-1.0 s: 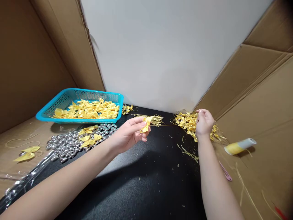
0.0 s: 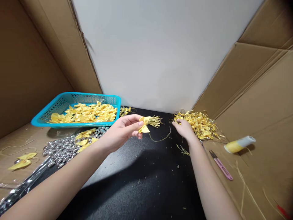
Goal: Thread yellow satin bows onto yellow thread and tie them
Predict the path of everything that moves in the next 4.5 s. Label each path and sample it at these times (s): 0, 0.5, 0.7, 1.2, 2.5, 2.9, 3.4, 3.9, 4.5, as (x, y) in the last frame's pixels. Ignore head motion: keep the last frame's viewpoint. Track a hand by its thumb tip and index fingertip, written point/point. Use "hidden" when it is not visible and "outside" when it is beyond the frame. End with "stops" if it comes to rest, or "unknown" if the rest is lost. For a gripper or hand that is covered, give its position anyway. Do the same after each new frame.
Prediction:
yellow satin bow: (145, 125) (145, 129) (145, 130) (142, 131) (148, 134) (146, 136) (146, 130) (146, 124) (142, 124)
yellow thread with needle: (161, 140) hidden hidden hidden (148, 156) (150, 155) (156, 150) (158, 151) (154, 150)
left hand: (146, 124)/(145, 125) (147, 126)/(146, 128) (147, 128)/(144, 130) (144, 128)/(141, 132) (147, 137)/(155, 123) (144, 141)/(156, 125) (144, 133)/(146, 131) (145, 126)/(145, 129) (147, 123)/(142, 127)

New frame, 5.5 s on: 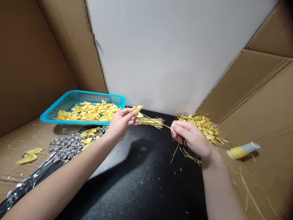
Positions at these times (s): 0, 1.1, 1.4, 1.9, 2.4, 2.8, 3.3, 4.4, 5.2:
yellow satin bow: (138, 111) (136, 130) (137, 136) (137, 135) (137, 126) (134, 117) (142, 122) (152, 150) (152, 156)
yellow thread with needle: (166, 126) (176, 124) (172, 126) (173, 125) (165, 141) (161, 138) (157, 141) (157, 159) (156, 161)
pink thread snips: (227, 170) (227, 170) (227, 170) (227, 170) (227, 170) (227, 170) (227, 170) (166, 150) hidden
left hand: (142, 110)/(136, 114) (136, 130)/(139, 131) (141, 134)/(141, 136) (142, 133)/(141, 136) (138, 125)/(140, 124) (134, 116)/(137, 114) (142, 123)/(146, 119) (151, 154)/(166, 146) (147, 160)/(166, 158)
right hand: (172, 124)/(179, 139) (227, 112)/(224, 126) (227, 108)/(223, 118) (236, 104)/(232, 117) (198, 122)/(198, 130) (181, 136)/(184, 144) unknown

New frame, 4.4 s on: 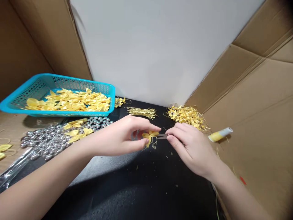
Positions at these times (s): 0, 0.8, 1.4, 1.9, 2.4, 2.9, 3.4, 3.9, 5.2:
yellow satin bow: (149, 137) (149, 143) (150, 144) (150, 144) (149, 140) (150, 132) (152, 135) (147, 134) (150, 133)
yellow thread with needle: (154, 145) (153, 147) (154, 148) (152, 150) (144, 156) stops
pink thread snips: (164, 136) hidden hidden hidden hidden (172, 139) (175, 141) hidden hidden
left hand: (149, 140)/(162, 133) (144, 147)/(162, 143) (142, 147)/(160, 146) (144, 147)/(161, 148) (143, 142)/(159, 143) (148, 132)/(158, 129) (151, 135)/(161, 130) (151, 136)/(163, 133) (153, 136)/(162, 129)
right hand: (169, 135)/(168, 141) (161, 136)/(168, 147) (160, 138)/(167, 147) (160, 138)/(167, 147) (162, 138)/(165, 145) (176, 142)/(171, 135) (172, 138)/(168, 131) (155, 132)/(152, 134) (158, 131)/(157, 132)

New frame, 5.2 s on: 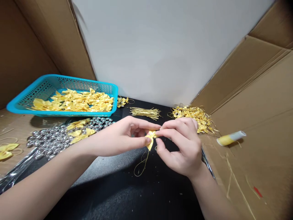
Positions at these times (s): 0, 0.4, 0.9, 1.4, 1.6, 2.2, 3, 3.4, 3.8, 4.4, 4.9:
yellow satin bow: (152, 137) (152, 139) (156, 135) (157, 135) (160, 132) (157, 130) (133, 134) stops
left hand: (154, 141)/(165, 133) (157, 141)/(163, 134) (155, 140)/(166, 127) (159, 135)/(165, 141) (154, 140)/(162, 131) (157, 130)/(148, 142) (144, 151)/(147, 151) (151, 151)/(157, 147) (149, 145)/(152, 143) (155, 147)/(157, 141) (159, 138)/(156, 144)
right hand: (159, 135)/(159, 137) (158, 137)/(156, 140) (166, 136)/(165, 137) (164, 130)/(162, 136) (167, 129)/(167, 136) (160, 132)/(161, 135) (163, 150)/(160, 148) (164, 150)/(162, 149) (161, 147)/(161, 148) (162, 144)/(162, 148) (166, 133)/(163, 133)

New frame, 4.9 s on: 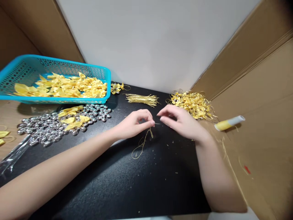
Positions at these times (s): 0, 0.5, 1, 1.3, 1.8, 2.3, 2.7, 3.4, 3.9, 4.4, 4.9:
yellow thread with needle: (143, 142) (141, 138) (149, 135) (150, 140) (151, 142) hidden hidden (192, 110) (192, 125) (229, 123) outside
left hand: (155, 124)/(152, 129) (152, 111)/(147, 118) (152, 111)/(154, 111) (154, 115)/(152, 118) (152, 112)/(150, 114) (151, 111)/(147, 116) (153, 126)/(148, 134) (138, 113)/(151, 123) (159, 156)/(151, 164) (194, 123)/(190, 115) (187, 126)/(177, 133)
right hand: (162, 118)/(160, 119) (149, 114)/(149, 112) (157, 106)/(156, 106) (154, 108)/(154, 109) (156, 106)/(157, 108) (160, 103)/(161, 105) (209, 83)/(210, 89) (205, 86)/(206, 92) (236, 83)/(235, 91) (249, 74)/(244, 80) outside

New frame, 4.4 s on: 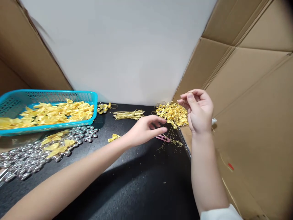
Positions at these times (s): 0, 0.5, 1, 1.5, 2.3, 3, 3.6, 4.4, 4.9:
yellow thread with needle: (172, 130) (184, 114) (163, 150) (148, 152) (153, 143) (159, 133) (146, 148) (135, 169) (135, 163)
left hand: (168, 131)/(167, 125) (165, 134)/(157, 142) (141, 210)/outside unknown
right hand: (189, 92)/(191, 95) (223, 88)/(224, 91) (190, 93)/(192, 96) (160, 102)/(163, 104) (174, 95)/(171, 94) (185, 92)/(183, 94) (152, 100)/(155, 95) (134, 127)/(135, 124) (135, 125)/(136, 123)

